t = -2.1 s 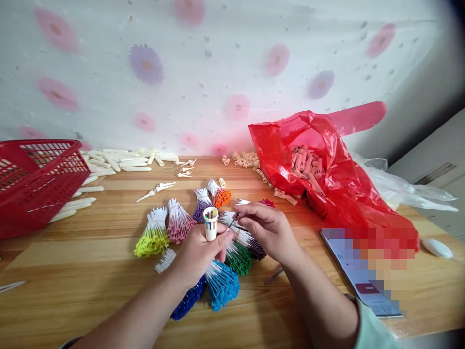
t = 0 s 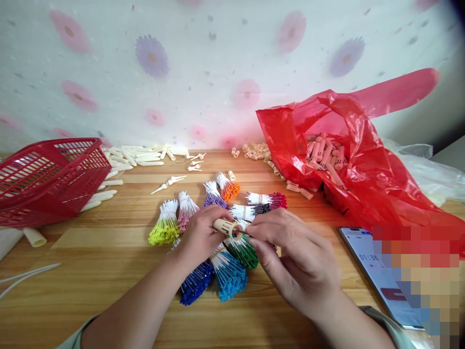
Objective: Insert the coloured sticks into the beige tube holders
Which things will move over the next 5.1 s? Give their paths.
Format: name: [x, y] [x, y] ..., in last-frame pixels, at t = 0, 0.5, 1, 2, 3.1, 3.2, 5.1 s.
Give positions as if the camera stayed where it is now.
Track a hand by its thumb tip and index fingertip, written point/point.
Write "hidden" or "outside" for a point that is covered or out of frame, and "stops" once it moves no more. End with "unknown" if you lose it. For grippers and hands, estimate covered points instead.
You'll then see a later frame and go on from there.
beige slotted tube holder: [227, 228] [232, 222] [230, 216] [220, 221] [226, 235] [228, 235] [232, 225]
left hand: [234, 226]/[233, 225] [234, 227]/[230, 219] [232, 222]/[225, 213] [203, 229]/[222, 245] [216, 241]/[227, 246] [220, 240]/[225, 245] [223, 234]/[233, 236]
right hand: [255, 242]/[245, 241] [252, 225]/[247, 229] [250, 218]/[244, 222] [310, 272]/[293, 263] [252, 250]/[247, 246] [252, 250]/[248, 247] [292, 235]/[295, 229]

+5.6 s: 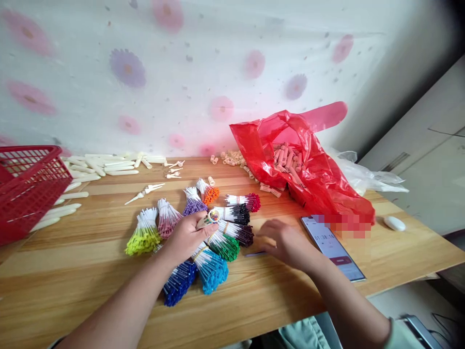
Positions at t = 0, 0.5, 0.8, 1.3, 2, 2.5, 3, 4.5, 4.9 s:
beige slotted tube holder: [210, 218] [210, 219] [211, 219] [194, 209] [191, 210] [205, 227] [207, 228] [210, 221] [212, 221]
red-tipped stick: hidden hidden hidden [221, 223] [214, 221] [253, 229] [241, 233] [221, 219] hidden
left hand: [218, 224]/[208, 231] [217, 224]/[206, 231] [217, 225]/[207, 231] [208, 216]/[207, 222] [213, 222]/[212, 231] [216, 224]/[213, 227] [218, 225]/[214, 229] [213, 226]/[213, 218] [215, 227]/[208, 215]
right hand: [263, 236]/[258, 237] [253, 199]/[253, 202] [255, 198]/[255, 200] [235, 211]/[239, 214] [220, 220]/[216, 216] [274, 234]/[268, 226] [255, 245]/[247, 246] [230, 224]/[222, 219] [230, 219]/[226, 223]

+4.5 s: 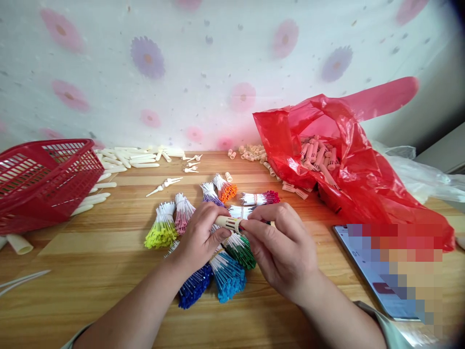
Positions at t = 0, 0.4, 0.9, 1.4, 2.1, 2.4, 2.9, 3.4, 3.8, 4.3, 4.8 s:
beige slotted tube holder: [228, 224] [230, 224] [224, 219] [215, 230] [196, 227] [205, 237] [215, 240] [220, 234] [224, 230] [233, 227] [232, 223]
cream plunger cap with stem: hidden hidden hidden hidden hidden [201, 162] [234, 254] [226, 250] [235, 231] [243, 221] [243, 216]
left hand: [231, 233]/[231, 220] [233, 233]/[225, 217] [226, 228]/[226, 221] [234, 232]/[219, 245] [213, 219]/[199, 235] [222, 228]/[205, 244] [233, 236]/[216, 246] unknown
right hand: [251, 233]/[243, 227] [252, 227]/[248, 231] [251, 232]/[237, 227] [222, 179]/[217, 180] [167, 174]/[169, 169] [198, 162]/[193, 154] [238, 266]/[232, 255] [229, 258]/[219, 249] [233, 247]/[237, 232] [251, 220]/[248, 226] [250, 215]/[249, 223]

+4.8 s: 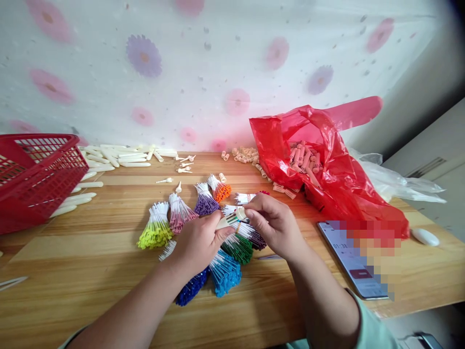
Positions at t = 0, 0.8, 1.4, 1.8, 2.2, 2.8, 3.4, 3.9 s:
beige slotted tube holder: [228, 221] [229, 219] [230, 217] [228, 222] [226, 227] [229, 231] [230, 225] [233, 212]
cream plunger cap with stem: [240, 213] [243, 212] [246, 212] [246, 219] [255, 221] [248, 231] [243, 223] [238, 203]
left hand: [233, 225]/[222, 229] [226, 222]/[220, 229] [227, 222]/[225, 224] [231, 226]/[231, 222] [229, 231]/[233, 228] [232, 234]/[235, 231] [233, 234]/[233, 233] [235, 222]/[235, 232]
right hand: [247, 212]/[247, 219] [247, 210]/[252, 218] [253, 211]/[253, 214] [258, 226]/[252, 223] [268, 230]/[265, 225] [258, 243]/[253, 238] [250, 228]/[248, 233] [245, 209]/[241, 204]

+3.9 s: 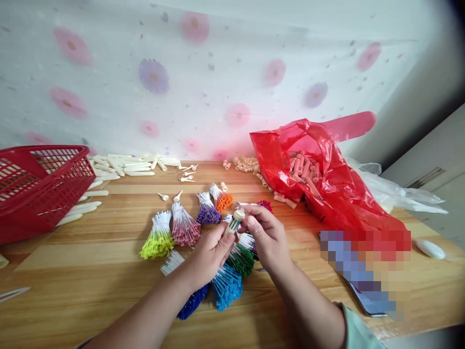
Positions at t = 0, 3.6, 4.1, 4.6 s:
cream tube barrel: hidden hidden [168, 180] [186, 222]

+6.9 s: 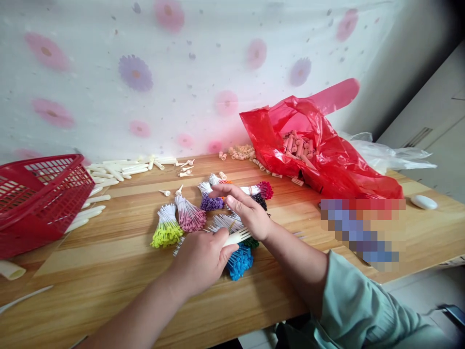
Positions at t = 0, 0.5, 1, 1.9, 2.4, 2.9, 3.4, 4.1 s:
cream tube barrel: [228, 240] [231, 239] [230, 244] [230, 239] [234, 255] [233, 251] [227, 240] [231, 243]
beige slotted sleeve: [243, 235] [247, 232] [246, 238] [237, 234] [248, 253] [245, 249] [233, 236] [247, 236]
left hand: [231, 241]/[222, 250] [237, 241]/[224, 254] [235, 245]/[223, 257] [235, 239]/[226, 256] [245, 260]/[233, 281] [240, 252]/[230, 272] [234, 238]/[223, 260] [236, 248]/[232, 254]
right hand: [227, 196]/[214, 187] [244, 190]/[222, 179] [245, 196]/[221, 179] [240, 229]/[243, 228] [227, 227]/[204, 191] [225, 213]/[202, 193] [236, 230]/[234, 227] [231, 246]/[214, 215]

